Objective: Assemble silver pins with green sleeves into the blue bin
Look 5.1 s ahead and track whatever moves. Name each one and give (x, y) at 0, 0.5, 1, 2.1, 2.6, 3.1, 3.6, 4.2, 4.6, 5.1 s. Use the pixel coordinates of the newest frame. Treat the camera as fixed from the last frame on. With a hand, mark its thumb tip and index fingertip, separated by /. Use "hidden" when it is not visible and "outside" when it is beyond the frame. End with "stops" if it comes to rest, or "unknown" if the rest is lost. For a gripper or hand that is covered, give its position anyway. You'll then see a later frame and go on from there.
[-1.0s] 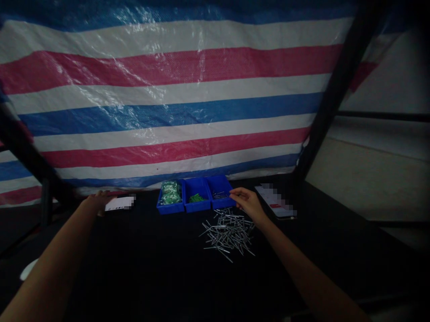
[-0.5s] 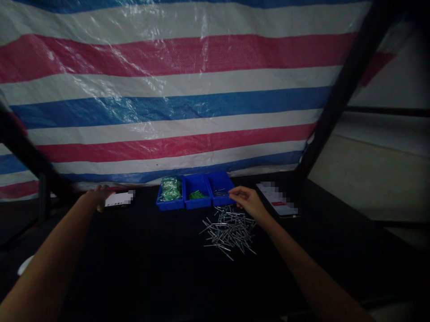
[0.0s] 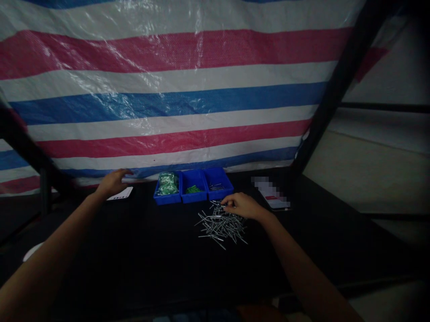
silver pin: hidden (216, 204) (218, 195) (219, 195) (216, 193) (214, 197) (217, 190) (219, 193) (221, 186) (223, 186)
left hand: (126, 184)/(132, 173) (192, 174)/(191, 171) (220, 195)/(220, 196) (222, 203)/(220, 200) (214, 194)/(213, 192) (212, 193)/(212, 190) (211, 193)/(212, 187) (217, 195)/(217, 188) (209, 202)/(212, 198) (213, 208)/(217, 205)
right hand: (226, 210)/(221, 207) (221, 208)/(220, 209) (220, 197)/(219, 198) (222, 192)/(220, 191) (222, 196)/(220, 196) (218, 204)/(218, 201) (222, 195)/(221, 193) (221, 197)/(219, 194) (229, 187)/(227, 185) (230, 188)/(229, 186)

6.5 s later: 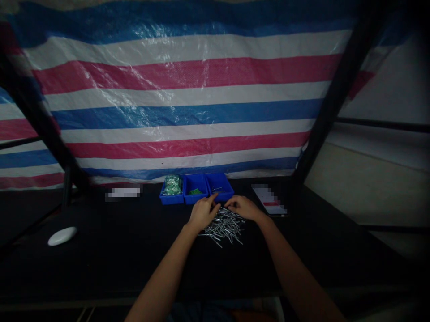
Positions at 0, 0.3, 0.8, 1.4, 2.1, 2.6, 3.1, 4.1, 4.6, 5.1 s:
silver pin: (225, 207) (225, 196) (224, 196) (222, 195) (217, 199) (217, 196) (219, 192) (224, 190) (221, 190) hidden
left hand: (220, 206)/(220, 195) (217, 204)/(217, 194) (223, 202)/(224, 202) (222, 203)/(222, 201) (216, 196)/(215, 189) (217, 196)/(218, 191) (215, 195)/(215, 193) (222, 203)/(223, 200) (213, 207)/(214, 203) (211, 208)/(211, 207)
right hand: (230, 208)/(225, 207) (229, 199)/(226, 198) (227, 192)/(225, 189) (227, 191)/(222, 192) (217, 206)/(218, 204) (218, 204)/(219, 201) (225, 195)/(226, 193) (231, 189)/(229, 188) (227, 192)/(227, 189) (227, 193)/(227, 190)

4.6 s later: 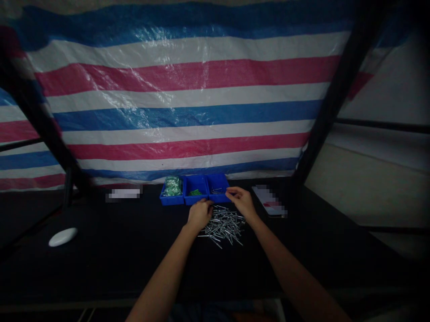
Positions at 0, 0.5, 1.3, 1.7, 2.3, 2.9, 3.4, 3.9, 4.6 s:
left hand: (213, 208)/(214, 204) (211, 208)/(211, 208) (216, 198)/(215, 196) (217, 200)/(217, 196) stops
right hand: (226, 193)/(227, 190) (227, 194)/(227, 191) (218, 203)/(216, 203) (218, 204)/(215, 204) (220, 200)/(218, 198) (222, 201)/(217, 199) (222, 195)/(219, 194) (220, 197)/(219, 198) (218, 202)/(216, 199)

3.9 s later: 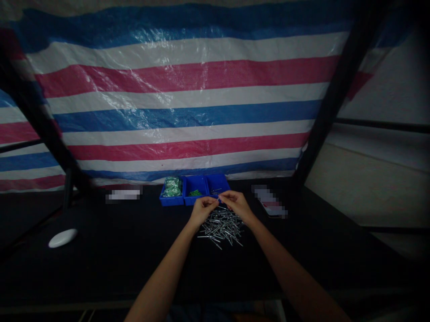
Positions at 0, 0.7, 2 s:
left hand: (220, 203)/(219, 203) (218, 202)/(217, 199) (213, 198)/(213, 194)

